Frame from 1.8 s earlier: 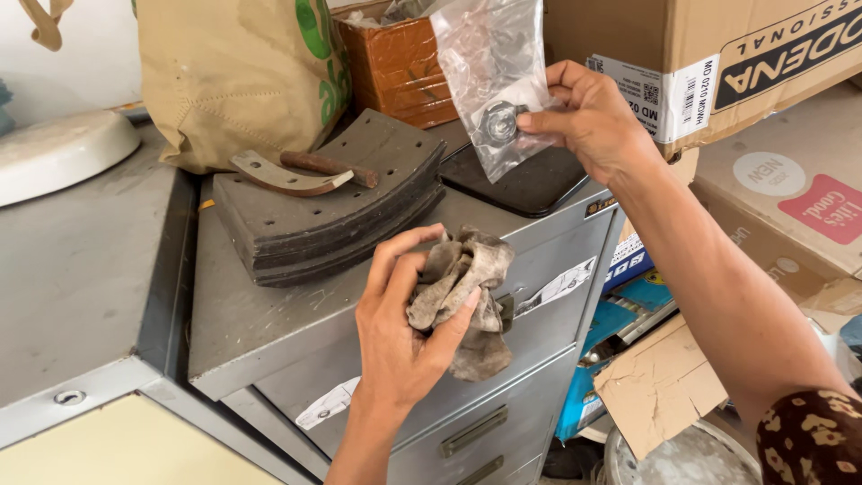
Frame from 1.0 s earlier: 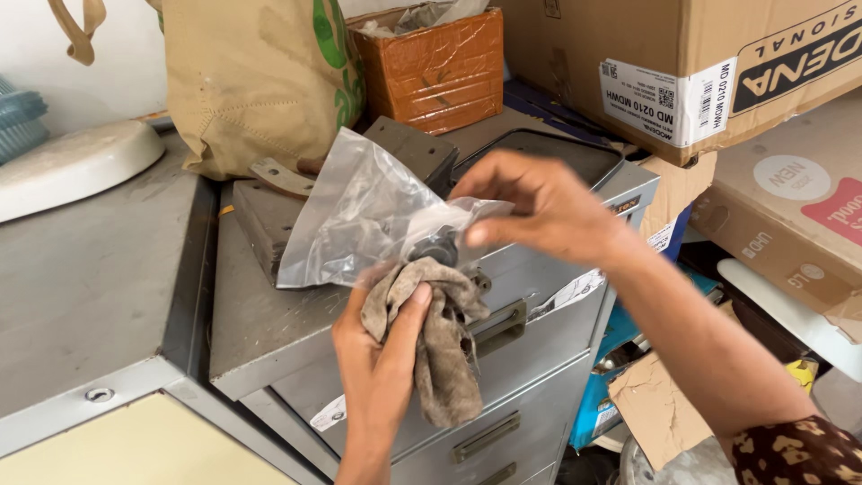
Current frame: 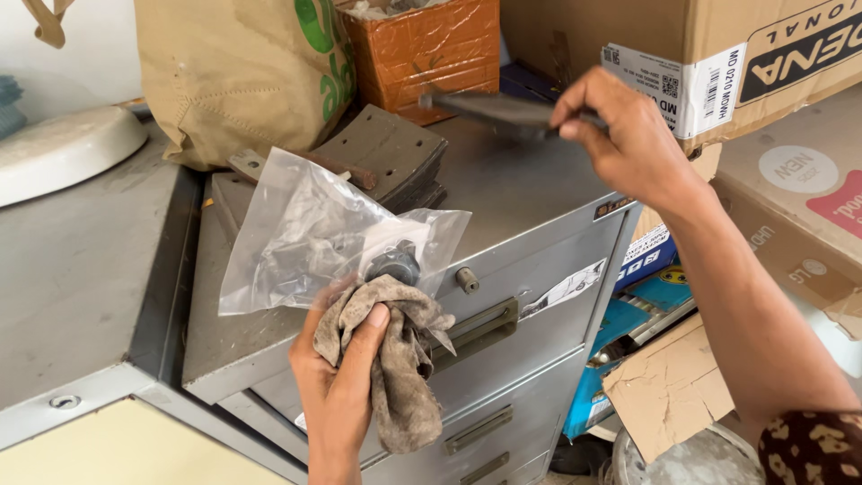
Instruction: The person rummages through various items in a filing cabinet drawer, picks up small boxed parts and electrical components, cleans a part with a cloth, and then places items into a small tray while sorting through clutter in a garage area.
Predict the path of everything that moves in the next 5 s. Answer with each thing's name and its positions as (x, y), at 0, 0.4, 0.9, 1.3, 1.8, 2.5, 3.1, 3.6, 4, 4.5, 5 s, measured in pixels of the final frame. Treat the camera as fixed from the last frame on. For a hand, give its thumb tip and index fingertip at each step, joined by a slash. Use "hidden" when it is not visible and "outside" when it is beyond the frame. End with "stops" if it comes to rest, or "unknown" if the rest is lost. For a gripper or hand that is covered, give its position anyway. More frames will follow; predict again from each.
clear plastic bag with metal part: (339, 245) (366, 268) (404, 295) (412, 316) (446, 410) outside outside outside outside hidden hidden
dirty gray-brown rag: (391, 353) (409, 376) (411, 407) (416, 426) outside outside outside outside outside outside hidden
black rectangular plastic lid: (509, 113) (499, 133) (511, 114) (548, 115) (663, 233) outside outside outside outside outside outside
left hand: (380, 309)/(366, 277) (400, 334)/(387, 298) (416, 368)/(411, 331) (416, 387)/(414, 349) (472, 482)/(454, 440) outside outside outside outside unknown
right hand: (565, 131)/(566, 119) (524, 145)/(521, 141) (548, 154)/(546, 149) (597, 168)/(592, 172) (739, 306)/(736, 328) outside outside outside outside outside outside

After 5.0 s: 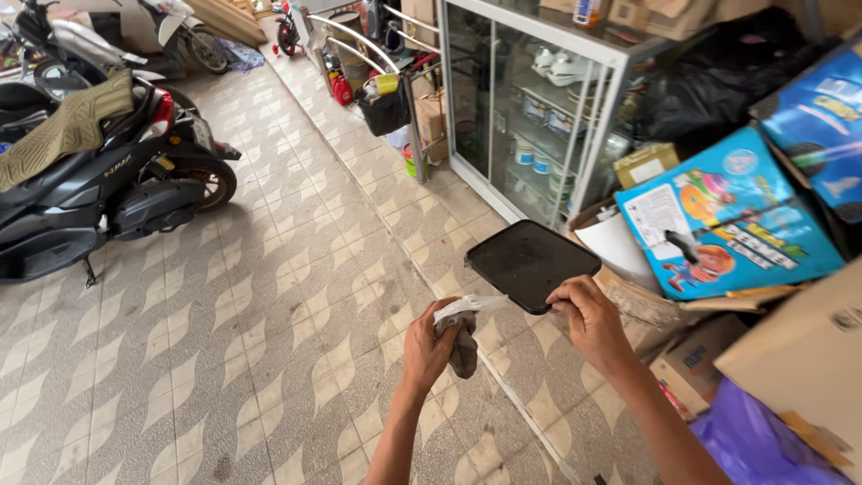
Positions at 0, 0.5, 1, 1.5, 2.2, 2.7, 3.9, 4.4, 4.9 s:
clear plastic bag with metal part: (467, 307) (443, 255) (447, 191) (421, 157) (386, 111) (398, 100) (417, 122) (418, 129) (415, 132)
dirty gray-brown rag: (461, 344) (440, 286) (441, 216) (412, 177) (374, 125) (386, 111) (405, 129) (405, 136) hidden
black rectangular plastic lid: (532, 265) (496, 215) (487, 147) (455, 125) (413, 77) (415, 63) (403, 64) (403, 78) (401, 81)
left hand: (458, 322)/(460, 299) (435, 266)/(437, 249) (438, 199)/(439, 184) (410, 163)/(414, 152) (376, 114)/(382, 106) (388, 103)/(393, 96) (408, 122)/(410, 120) (408, 129)/(410, 129) (407, 130)/(407, 132)
right hand: (560, 301)/(553, 296) (521, 243)/(514, 240) (507, 170)/(502, 166) (469, 138)/(464, 134) (418, 88)/(417, 83) (423, 66)/(420, 59) (419, 57)/(416, 54) (417, 71)/(415, 68) (416, 73)/(412, 70)

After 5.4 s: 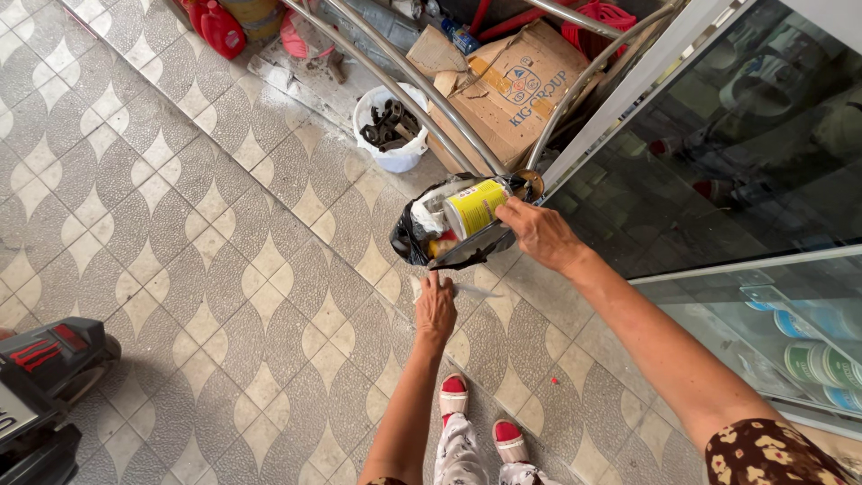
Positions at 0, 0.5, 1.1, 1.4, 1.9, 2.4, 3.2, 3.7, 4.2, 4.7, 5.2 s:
clear plastic bag with metal part: (474, 292) (478, 304) (490, 305) (502, 289) (506, 280) hidden hidden (484, 281) stops
dirty gray-brown rag: hidden hidden hidden hidden (487, 285) (487, 288) (483, 301) (484, 305) (470, 309) (469, 314) (463, 324)
black rectangular plastic lid: (470, 248) (479, 259) (479, 243) (488, 233) (484, 244) (480, 250) (465, 251) (463, 247) (473, 260) (484, 255) (456, 251)
left hand: (448, 293)/(447, 285) (452, 298)/(452, 296) (463, 308)/(465, 294) (476, 301)/(483, 282) (484, 293)/(480, 269) (488, 282)/(479, 261) (479, 288)/(470, 270) (475, 283)/(467, 272) (469, 297)/(465, 285) (470, 303)/(466, 281) (460, 309)/(460, 315)
right hand: (515, 219)/(503, 210) (505, 243)/(503, 230) (529, 213)/(520, 207) (530, 206)/(523, 198) (519, 219)/(517, 211) (525, 227)/(518, 217) (495, 227)/(476, 220) (492, 224)/(486, 220) (495, 254)/(485, 248) (487, 269)/(477, 256) (474, 316)/(474, 314)

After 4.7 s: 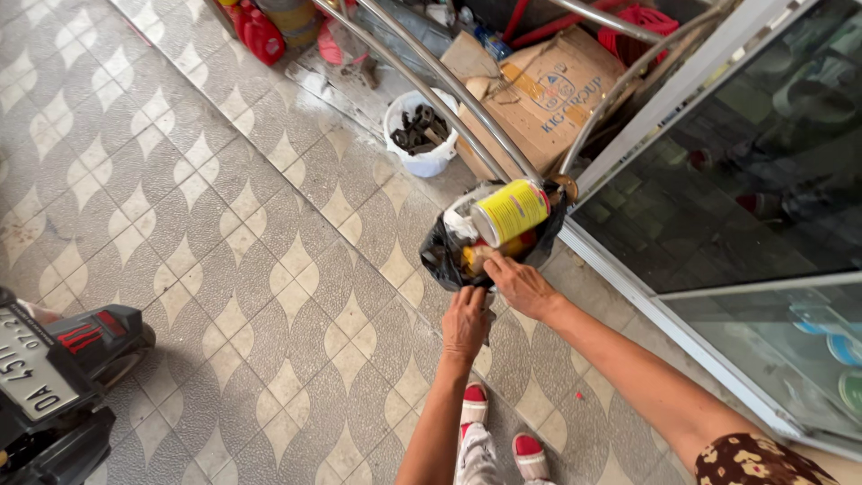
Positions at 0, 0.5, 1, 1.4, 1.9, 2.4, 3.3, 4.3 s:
clear plastic bag with metal part: (502, 290) (502, 290) (502, 290) (484, 253) (498, 283) (634, 397) outside (153, 381)
dirty gray-brown rag: (488, 323) (482, 336) (460, 305) (447, 303) (467, 334) (537, 378) (624, 356) (379, 281)
black rectangular plastic lid: (501, 267) (473, 265) (473, 265) (473, 265) (473, 265) (473, 265) hidden hidden
left hand: (488, 313)/(483, 291) (479, 322)/(478, 327) (449, 297)/(449, 292) (432, 282)/(430, 280) (470, 315)/(469, 309) (530, 346)/(532, 335) (609, 316)/(609, 316) (356, 249)/(346, 236)
right hand: (504, 278)/(493, 265) (493, 328)/(493, 326) (491, 291)/(490, 284) (485, 265)/(486, 251) (506, 296)/(515, 290) (585, 310)/(580, 302) (702, 307)/(711, 280) (400, 247)/(403, 212)

